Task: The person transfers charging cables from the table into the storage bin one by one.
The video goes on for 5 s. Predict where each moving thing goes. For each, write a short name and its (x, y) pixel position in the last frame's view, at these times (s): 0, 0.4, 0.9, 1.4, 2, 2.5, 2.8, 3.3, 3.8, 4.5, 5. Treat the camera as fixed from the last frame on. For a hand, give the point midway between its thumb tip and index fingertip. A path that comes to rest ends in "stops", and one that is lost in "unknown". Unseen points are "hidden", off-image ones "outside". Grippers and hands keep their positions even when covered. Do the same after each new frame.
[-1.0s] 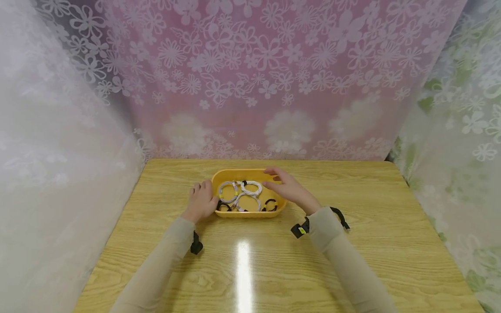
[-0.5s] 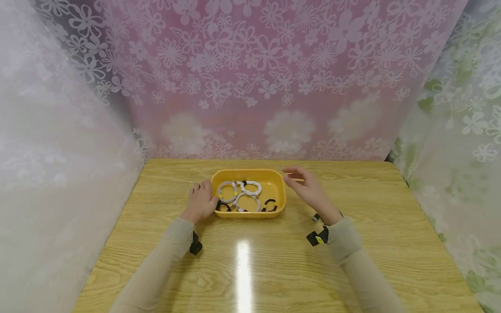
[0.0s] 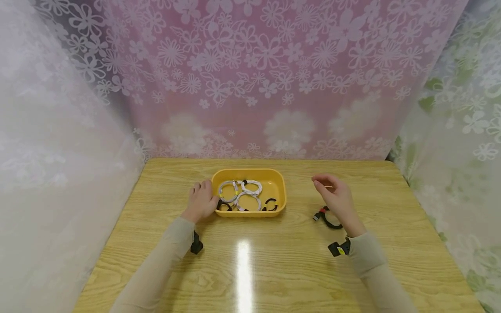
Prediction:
coiled black cable with red tie: (332, 217) (332, 217) (332, 217) (332, 218) (332, 218) (331, 220) (329, 222) (327, 225) (325, 225) (320, 217) (313, 208)
right hand: (318, 180) (335, 193) (343, 205) (341, 209) (343, 211) (343, 213) (343, 217) (343, 220) (341, 220) (336, 211) (330, 201)

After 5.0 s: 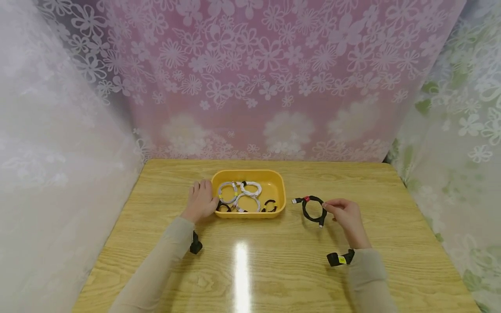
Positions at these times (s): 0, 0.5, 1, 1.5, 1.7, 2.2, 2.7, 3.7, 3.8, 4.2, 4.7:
coiled black cable with red tie: (313, 209) (299, 196) (285, 189) (276, 187) (274, 187) (272, 186) (268, 186) (266, 189) stops
right hand: (329, 202) (316, 191) (300, 185) (290, 182) (288, 181) (285, 180) (281, 180) (276, 184) stops

